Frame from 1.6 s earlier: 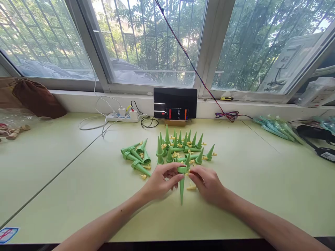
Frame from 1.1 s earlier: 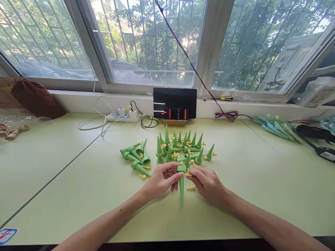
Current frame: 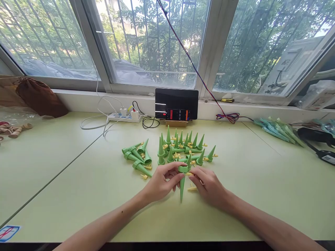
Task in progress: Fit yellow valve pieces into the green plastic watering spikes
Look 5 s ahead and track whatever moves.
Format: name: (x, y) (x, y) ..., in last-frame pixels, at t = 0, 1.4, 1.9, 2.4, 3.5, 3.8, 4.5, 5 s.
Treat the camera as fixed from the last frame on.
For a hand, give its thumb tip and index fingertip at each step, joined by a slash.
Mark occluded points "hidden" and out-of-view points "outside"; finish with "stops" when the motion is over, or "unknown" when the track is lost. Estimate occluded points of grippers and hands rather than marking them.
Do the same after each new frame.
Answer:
left hand: (185, 174)/(188, 167) (184, 171)/(185, 166) (186, 177)/(187, 169) (185, 180)/(187, 171) (185, 171)/(182, 170) (187, 173)/(182, 173) (187, 177)/(184, 173) (186, 178)/(186, 175)
right hand: (191, 175)/(191, 181) (190, 178)/(188, 176) (192, 176)/(189, 181) (193, 173)/(196, 183) (192, 173)/(186, 167) (191, 175)/(186, 171) (191, 176)/(188, 180) (191, 176)/(193, 187)

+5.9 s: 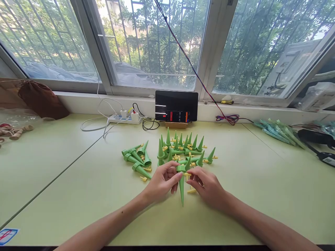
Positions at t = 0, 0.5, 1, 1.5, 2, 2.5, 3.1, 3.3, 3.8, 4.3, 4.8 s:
left hand: (185, 173)/(182, 169) (185, 176)/(184, 172) (186, 183)/(187, 175) (186, 184)/(189, 178) (184, 174)/(183, 170) (185, 176)/(184, 171) (187, 179)/(186, 174) (186, 179)/(187, 175) (183, 178)/(188, 175) (183, 177)/(187, 173) (185, 180)/(186, 177)
right hand: (189, 179)/(187, 177) (191, 181)/(189, 185) (193, 176)/(198, 188) (191, 174)/(198, 186) (189, 177)/(185, 172) (189, 178)/(185, 177) (189, 180)/(189, 187) (189, 179)/(191, 189) (189, 178)/(195, 189) (188, 179)/(195, 188) (187, 181)/(192, 189)

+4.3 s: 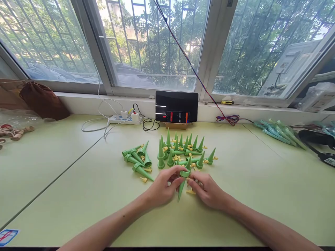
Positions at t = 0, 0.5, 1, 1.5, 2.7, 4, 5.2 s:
green plastic watering spike: (182, 183) (181, 190) (178, 189) stops
yellow valve piece: (189, 179) hidden hidden hidden (200, 193) stops
yellow valve piece: hidden hidden hidden hidden (199, 177) (200, 178) (187, 182)
left hand: (183, 178)/(187, 173) (185, 180)/(187, 178) (180, 177)/(179, 177) (179, 180)/(182, 175) (176, 170)/(171, 180) (175, 171)/(169, 181) (181, 183)/(186, 181)
right hand: (188, 180)/(196, 189) (187, 182)/(192, 189) (190, 176)/(191, 181) (190, 177)/(190, 183) (197, 177)/(200, 176) (207, 184)/(211, 186) (189, 185)/(190, 186)

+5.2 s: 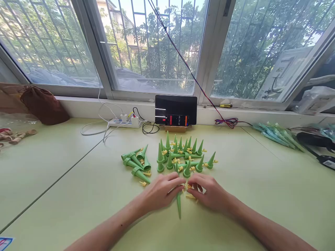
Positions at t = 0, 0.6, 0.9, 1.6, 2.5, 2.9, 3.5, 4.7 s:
green plastic watering spike: (178, 196) (178, 196) (178, 196) (178, 195) (178, 195) (180, 192) (180, 189) (181, 188)
yellow valve piece: (187, 186) (188, 185) (188, 184) (189, 179) (190, 177) (192, 176) (190, 179) (188, 180)
left hand: (181, 187)/(186, 185) (181, 184)/(182, 188) (182, 184)/(181, 190) (178, 178)/(178, 183) (179, 182)/(176, 186) (180, 180)/(176, 183) (179, 179)/(176, 182) (182, 182)/(177, 179)
right hand: (189, 189)/(190, 190) (189, 186)/(186, 186) (190, 184)/(187, 187) (192, 179)/(191, 183) (193, 179)/(191, 180) (194, 176)/(192, 177) (195, 179)/(192, 181) (192, 180)/(190, 182)

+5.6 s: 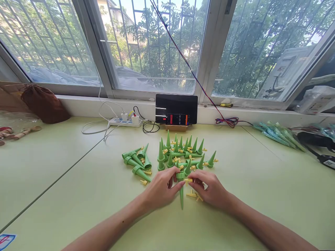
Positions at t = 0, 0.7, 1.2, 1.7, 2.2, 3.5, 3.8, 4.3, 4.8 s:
right hand: (190, 182)/(188, 183) (190, 181)/(189, 183) (191, 180)/(190, 185) (190, 182)/(194, 189) (190, 184)/(189, 184) (191, 181)/(190, 184) (190, 180)/(191, 187) (190, 183)/(190, 184) (191, 181)/(193, 188)

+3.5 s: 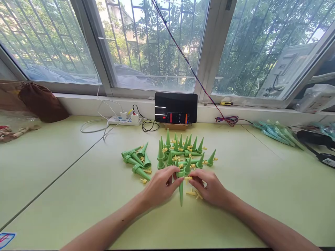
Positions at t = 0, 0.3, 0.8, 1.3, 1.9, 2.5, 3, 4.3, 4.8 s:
right hand: (190, 179)/(189, 182) (190, 178)/(191, 185) (189, 181)/(190, 182) (190, 180)/(192, 186) (190, 178)/(201, 188) (190, 181)/(191, 184) (189, 182)/(189, 182) (190, 181)/(192, 186) (189, 181)/(190, 183)

